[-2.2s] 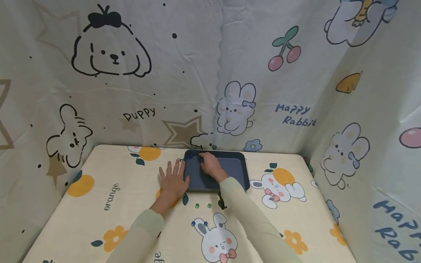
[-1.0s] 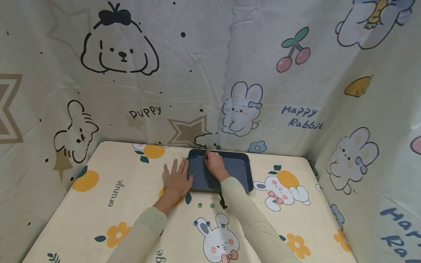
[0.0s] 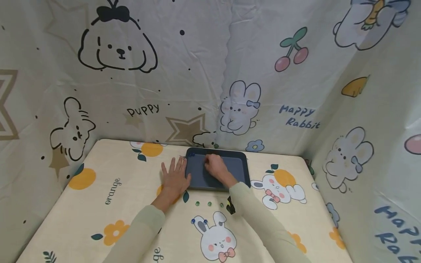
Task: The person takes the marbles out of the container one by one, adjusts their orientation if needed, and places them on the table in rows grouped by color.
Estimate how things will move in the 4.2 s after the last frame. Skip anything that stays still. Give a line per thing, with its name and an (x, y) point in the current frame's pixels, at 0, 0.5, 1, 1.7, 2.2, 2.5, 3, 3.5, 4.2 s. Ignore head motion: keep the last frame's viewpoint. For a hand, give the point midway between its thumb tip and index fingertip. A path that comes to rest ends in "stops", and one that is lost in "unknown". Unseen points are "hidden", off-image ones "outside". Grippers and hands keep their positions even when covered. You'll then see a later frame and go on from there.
blue glass marble: (206, 161) (211, 166) (219, 188) (221, 220) stops
right hand: (205, 161) (211, 165) (218, 186) (221, 218) (219, 219) stops

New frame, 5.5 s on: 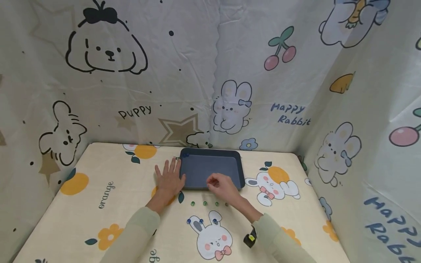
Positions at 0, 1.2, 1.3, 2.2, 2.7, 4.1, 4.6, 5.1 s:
blue glass marble: (187, 155) (187, 155) (187, 154) (188, 155) (198, 151) (229, 194) (227, 216) (225, 221)
right hand: (207, 183) (188, 155) (187, 155) (188, 158) (199, 152) (228, 195) (225, 214) (224, 219)

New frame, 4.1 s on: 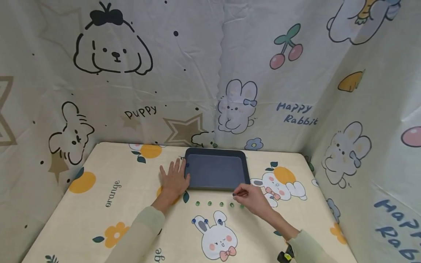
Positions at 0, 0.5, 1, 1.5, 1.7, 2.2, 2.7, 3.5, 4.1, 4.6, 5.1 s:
blue glass marble: (234, 194) (231, 216) (230, 221) stops
right hand: (233, 195) (229, 215) (229, 220) (228, 220) (228, 220) (229, 220) (228, 218) (215, 174) (191, 162) (188, 163) (196, 163)

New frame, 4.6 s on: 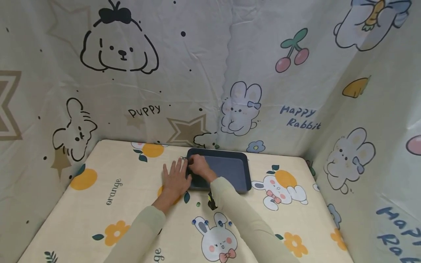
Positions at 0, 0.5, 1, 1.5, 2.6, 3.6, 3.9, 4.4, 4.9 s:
blue glass marble: (189, 164) (198, 162) (212, 163) (231, 171) (242, 211) (241, 219) stops
right hand: (190, 164) (198, 163) (213, 163) (230, 170) (240, 209) (240, 217) stops

